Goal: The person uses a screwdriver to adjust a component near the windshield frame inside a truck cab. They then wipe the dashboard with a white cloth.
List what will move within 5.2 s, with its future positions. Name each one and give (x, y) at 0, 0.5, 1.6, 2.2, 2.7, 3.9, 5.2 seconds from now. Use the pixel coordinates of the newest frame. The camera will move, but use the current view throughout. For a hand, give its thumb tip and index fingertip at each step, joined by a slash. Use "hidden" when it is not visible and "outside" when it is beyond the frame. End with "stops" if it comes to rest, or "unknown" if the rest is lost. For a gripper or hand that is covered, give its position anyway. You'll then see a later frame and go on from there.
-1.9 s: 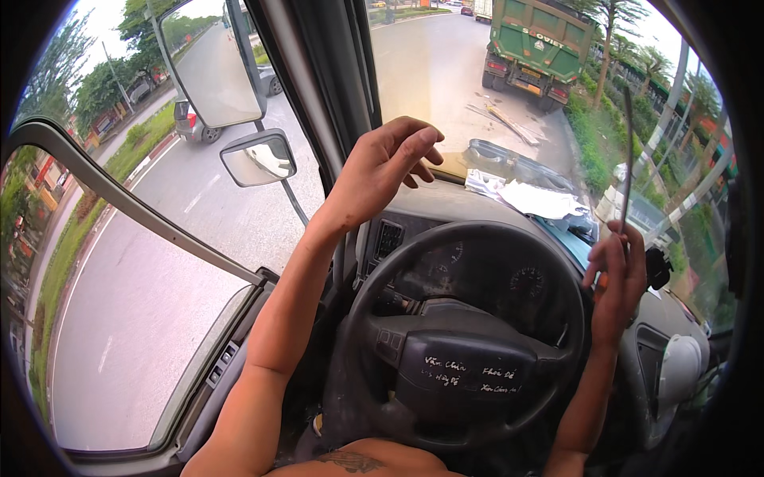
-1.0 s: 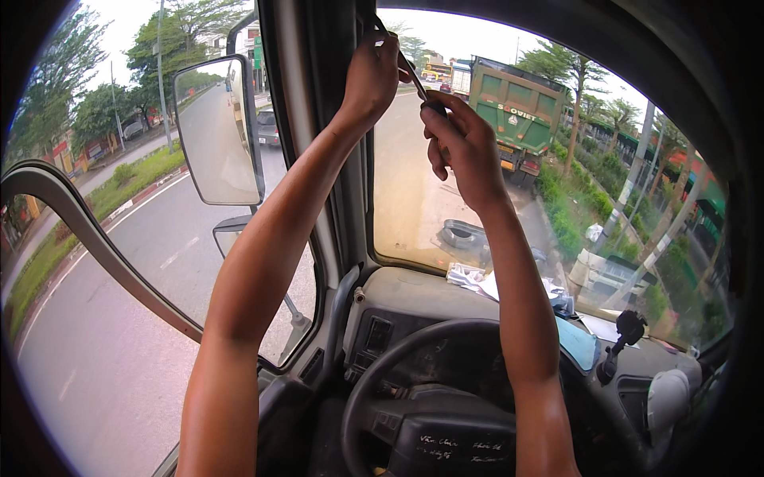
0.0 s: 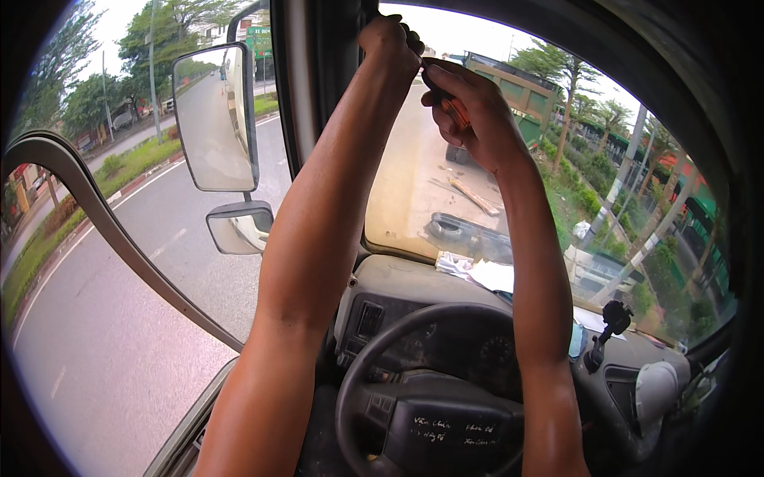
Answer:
screwdriver with orange and black handle: (425, 67) (427, 63) (421, 52) (420, 46) (420, 47) (428, 44) (431, 44)
left hand: (387, 22)/(398, 17) (400, 21)/(401, 27) (382, 12)/(403, 12) (392, 7)/(396, 12) (401, 13)/(409, 11) (382, 3)/(403, 1) (404, 1)/(412, 1)
right hand: (436, 74)/(421, 68) (426, 69)/(419, 61) (428, 58)/(419, 55) (422, 54)/(413, 49) (429, 53)/(420, 49) (435, 45)/(425, 46) (440, 46)/(428, 46)

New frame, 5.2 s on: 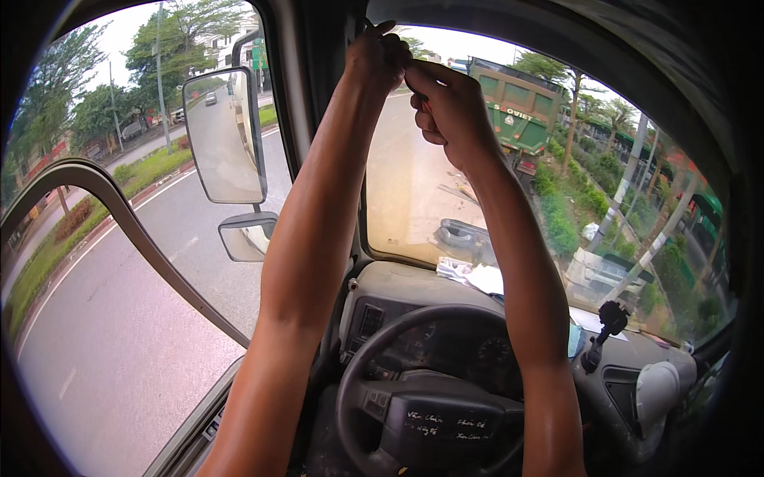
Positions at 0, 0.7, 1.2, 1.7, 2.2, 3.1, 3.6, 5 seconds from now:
screwdriver with orange and black handle: (407, 67) (406, 63) (399, 70) (393, 66) (394, 51) (404, 59) (383, 58) (382, 48)
left hand: (382, 27)/(391, 25) (372, 22)/(390, 19) (378, 27)/(391, 23) (358, 31)/(374, 21) (368, 10)/(380, 10) (378, 17)/(387, 12) (369, 21)/(381, 18) (378, 5)/(387, 0)
right hand: (408, 72)/(400, 72) (411, 69)/(400, 70) (406, 77)/(394, 79) (390, 69)/(385, 68) (399, 58)/(401, 69) (406, 55)/(411, 69) (389, 64)/(380, 67) (386, 41)/(390, 58)

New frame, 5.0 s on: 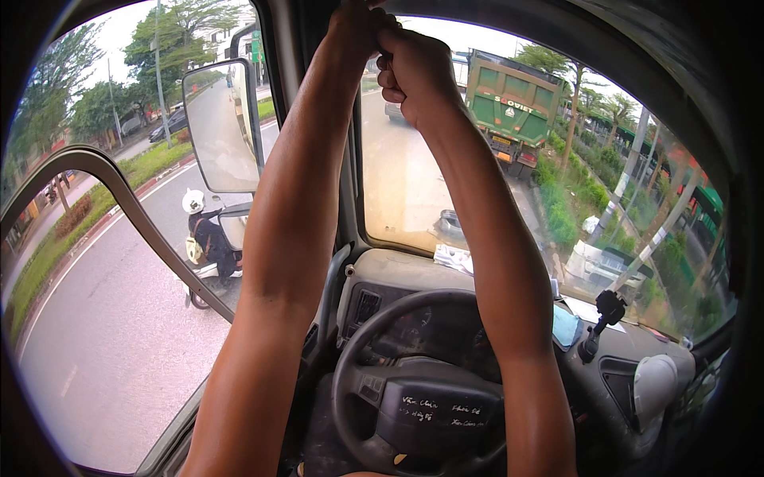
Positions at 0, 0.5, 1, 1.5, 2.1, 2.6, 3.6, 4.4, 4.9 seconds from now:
screwdriver with orange and black handle: (378, 38) (366, 42) (389, 47) (385, 37) (340, 42) (326, 31) (374, 35) (361, 42) (328, 32)
left hand: outside outside (370, 6)/(392, 8) outside/(380, 3) outside/(376, 7) outside/(354, 7) (379, 17)/(390, 15) outside/(386, 20) outside
right hand: (380, 30)/(384, 47) (384, 19)/(366, 46) (400, 43)/(397, 58) (390, 30)/(379, 37) (353, 38)/(332, 44) (334, 25)/(321, 29) (368, 39)/(360, 45) (366, 37)/(350, 45) (342, 21)/(324, 30)

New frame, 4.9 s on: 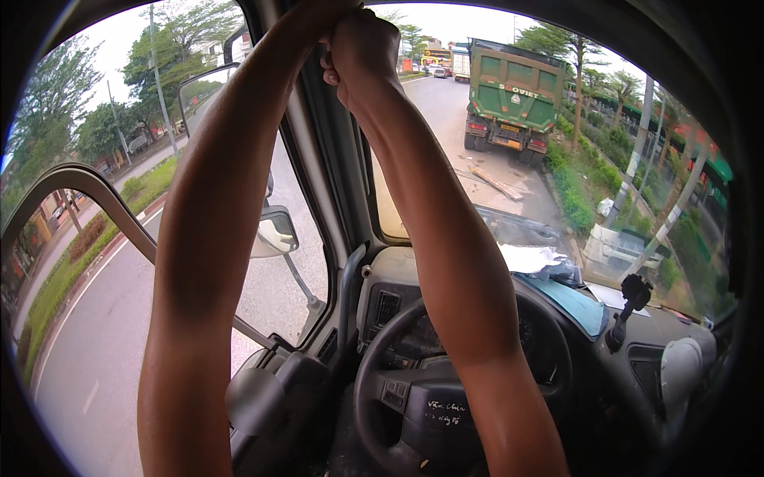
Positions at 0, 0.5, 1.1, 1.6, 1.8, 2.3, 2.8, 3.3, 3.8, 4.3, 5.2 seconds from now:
screwdriver with orange and black handle: (334, 29) (383, 34) (375, 36) (384, 26) (391, 52) (388, 37) (376, 34) (359, 38) (370, 40) (367, 40) (366, 30)
left hand: outside outside/(396, 3) outside outside/(390, 8) (384, 2)/(394, 16) outside/(397, 4) outside/(386, 4) outside/(382, 1) outside/(385, 8) outside outside
right hand: (347, 16)/(330, 27) (389, 18)/(375, 25) (400, 7)/(373, 29) (390, 7)/(381, 21) (399, 35)/(390, 53) (388, 18)/(386, 38) (385, 16)/(370, 31) (366, 20)/(354, 34) (368, 27)/(355, 40) (367, 25)/(355, 38) (381, 9)/(358, 21)

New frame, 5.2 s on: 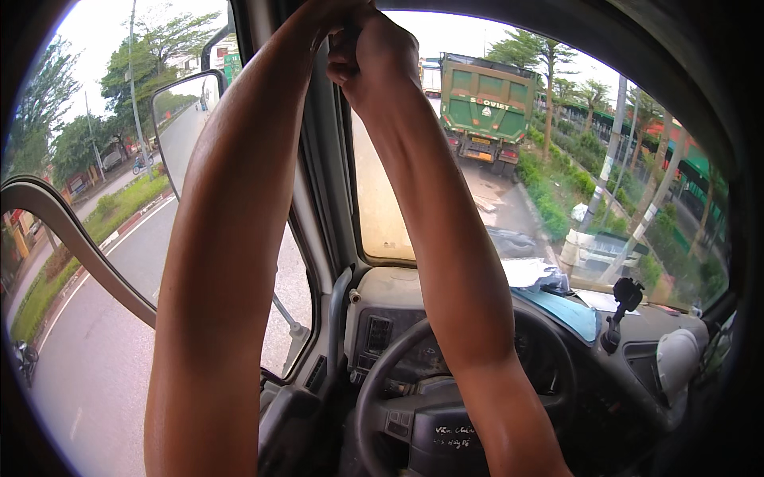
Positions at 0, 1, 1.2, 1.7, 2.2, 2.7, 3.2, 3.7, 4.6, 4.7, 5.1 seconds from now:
screwdriver with orange and black handle: (350, 30) (422, 168) (418, 163) (411, 208) (406, 274) (408, 293) (411, 294) (413, 292) (406, 273) (408, 275) (399, 265)
left hand: outside (402, 80)/(404, 119) (395, 76)/(395, 117) (384, 155)/(383, 187) (380, 256)/(385, 273) (427, 303)/(416, 302) (426, 310)/(415, 307) (421, 309)/(415, 312) (386, 260)/(397, 267) (388, 260)/(398, 267) (381, 250)/(393, 254)
right hand: (372, 4)/(346, 16) (437, 206)/(423, 197) (442, 194)/(420, 190) (428, 231)/(420, 234) (422, 289)/(422, 286) (429, 297)/(434, 294) (422, 299)/(434, 296) (423, 296)/(437, 295) (413, 277)/(414, 277) (414, 277)/(415, 278) (409, 271)/(406, 270)

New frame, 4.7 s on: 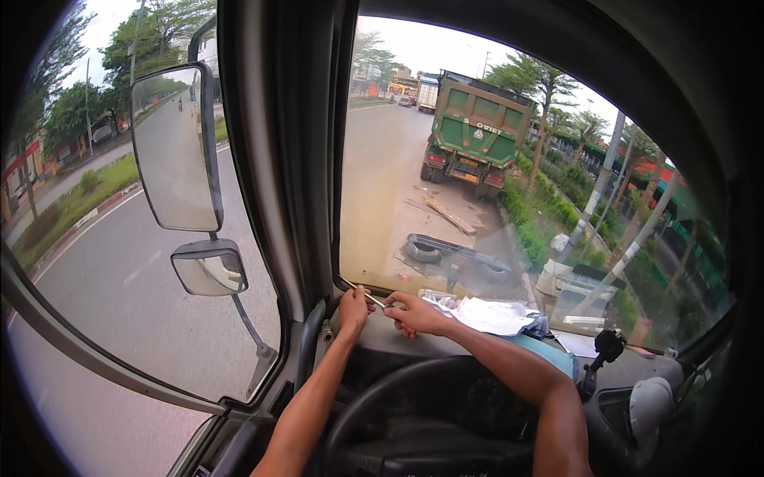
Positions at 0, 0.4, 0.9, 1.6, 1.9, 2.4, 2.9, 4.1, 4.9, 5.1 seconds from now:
screwdriver with orange and black handle: (378, 303) (370, 291) (368, 281) (362, 276) (365, 284) (361, 282) (361, 282) (361, 281) (353, 278) (354, 282)
left hand: (358, 283)/(368, 291) (352, 272)/(365, 277) (356, 266)/(361, 262) (347, 260)/(357, 254) (348, 266)/(360, 260) (341, 263)/(350, 257) stops
right hand: (386, 308)/(386, 308) (381, 302)/(378, 298) (378, 292)/(372, 288) (365, 285)/(359, 283) (370, 293)/(365, 290) (367, 292)/(362, 290) (368, 291)/(362, 290) (369, 292)/(363, 290) (363, 289)/(357, 286) (362, 290)/(358, 287)

